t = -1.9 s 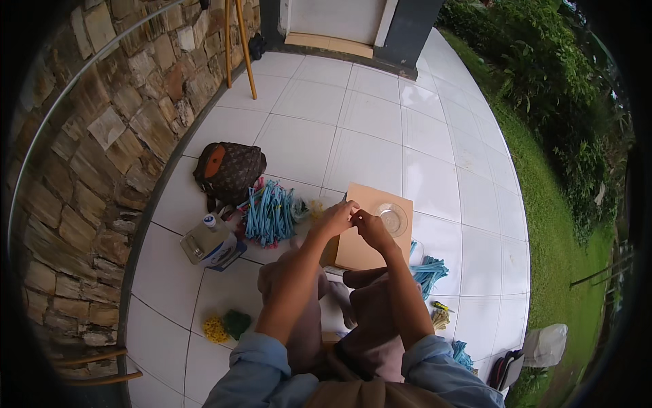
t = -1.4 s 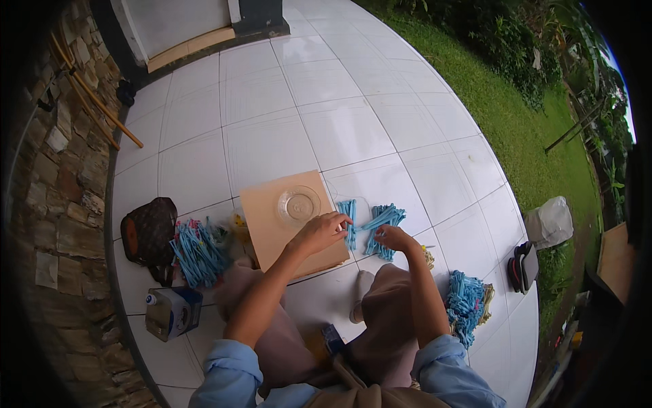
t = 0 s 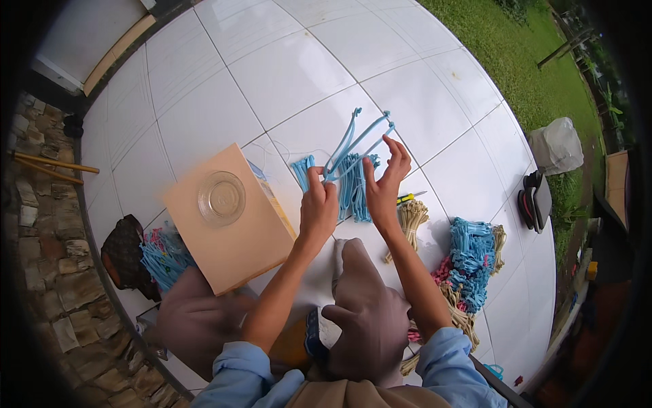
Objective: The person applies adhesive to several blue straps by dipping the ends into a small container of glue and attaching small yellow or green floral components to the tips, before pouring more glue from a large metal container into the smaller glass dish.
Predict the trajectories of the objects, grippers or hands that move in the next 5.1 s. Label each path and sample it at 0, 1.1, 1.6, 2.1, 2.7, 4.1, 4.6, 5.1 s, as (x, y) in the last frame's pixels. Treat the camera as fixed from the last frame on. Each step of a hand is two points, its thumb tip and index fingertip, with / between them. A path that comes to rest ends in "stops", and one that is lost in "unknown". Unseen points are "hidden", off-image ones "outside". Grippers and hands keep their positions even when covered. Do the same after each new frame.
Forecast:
light blue Y-shaped sandal strap: (344, 154) (204, 204) (208, 207) (166, 260) (152, 259) (179, 259) (186, 291) (192, 286)
left hand: (325, 184)/(322, 176) (200, 215)/(202, 212) (214, 252)/(217, 240) (152, 255)/(177, 275) (139, 259)/(163, 274) (189, 262)/(179, 252) (161, 267)/(193, 273) (203, 279)/(225, 290)
right hand: (366, 160)/(386, 138) (236, 190)/(229, 175) (219, 162)/(233, 138) (176, 214)/(181, 172) (177, 227)/(175, 216) (179, 237)/(176, 226) (200, 274)/(182, 221) (146, 265)/(148, 250)

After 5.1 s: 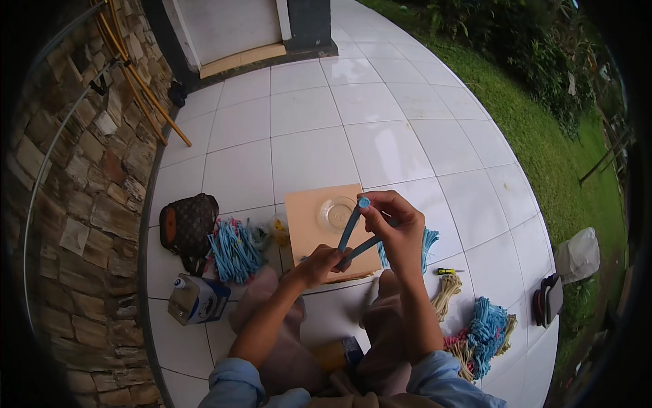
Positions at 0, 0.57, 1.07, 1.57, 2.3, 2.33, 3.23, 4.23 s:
light blue Y-shaped sandal strap: (347, 243) (317, 221) (345, 224) (348, 230) (406, 220) (412, 217) (371, 242) (364, 257)
left hand: (342, 247)/(339, 268) (317, 219)/(326, 237) (342, 232)/(336, 227) (339, 239)/(334, 235) (340, 189)/(342, 186) (344, 190)/(341, 187) (335, 253)/(337, 249) (332, 263)/(334, 258)
right hand: (363, 205)/(362, 200) (383, 226)/(363, 186) (377, 215)/(383, 186) (388, 207)/(393, 186) (432, 197)/(419, 207) (430, 198)/(424, 204) (374, 240)/(377, 233) (362, 213)/(362, 207)

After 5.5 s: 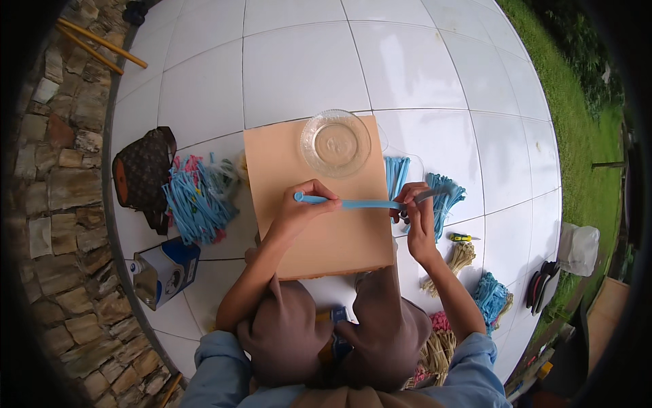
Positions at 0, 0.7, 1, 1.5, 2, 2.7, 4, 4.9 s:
light blue Y-shaped sandal strap: (391, 205) (386, 190) (386, 189) (385, 188) (385, 186) (383, 187) (385, 184) (465, 323)
left hand: (336, 204)/(331, 200) (330, 206)/(351, 198) (327, 207)/(354, 201) (321, 204)/(355, 199) (323, 205)/(354, 197) (326, 208)/(359, 199) (328, 206)/(361, 197) (309, 329)/outside
right hand: (405, 202)/(406, 196) (394, 189)/(405, 169) (395, 189)/(401, 165) (393, 187)/(398, 163) (389, 182)/(395, 169) (394, 174)/(370, 149) (398, 192)/(371, 190) (478, 292)/(544, 204)

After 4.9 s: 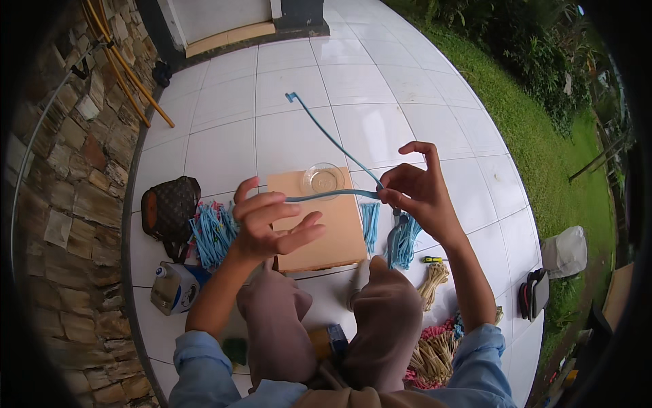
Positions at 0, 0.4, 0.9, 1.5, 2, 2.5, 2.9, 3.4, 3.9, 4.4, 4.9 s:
light blue Y-shaped sandal strap: (373, 195) (344, 194) (390, 209) (405, 211) (405, 221) (388, 207) (371, 213) (358, 210) (354, 205) stops
left hand: (315, 213)/(322, 221) (348, 201)/(343, 204) (347, 218)/(338, 213) (353, 218)/(353, 226) (316, 230)/(288, 207) (370, 209)/(364, 198) (343, 212)/(339, 209) (332, 220)/(332, 212) (320, 222)/(331, 211) stops
right hand: (381, 192)/(398, 155) (366, 139)/(366, 110) (446, 197)/(445, 144) (451, 211)/(462, 148) (417, 194)/(421, 162) (382, 209)/(384, 171) (372, 222)/(363, 191) (362, 218)/(365, 196) (359, 212)/(363, 194) (358, 217)/(364, 200) (359, 224)/(350, 207)

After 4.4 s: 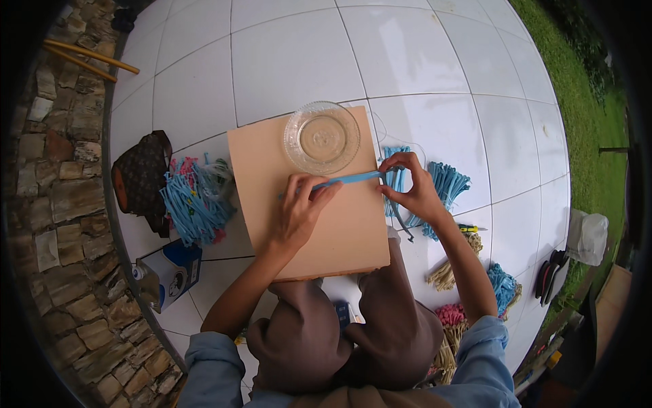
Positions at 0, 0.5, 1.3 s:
right hand: (380, 189)/(392, 163) (381, 199)/(368, 177) (389, 189)/(385, 165)

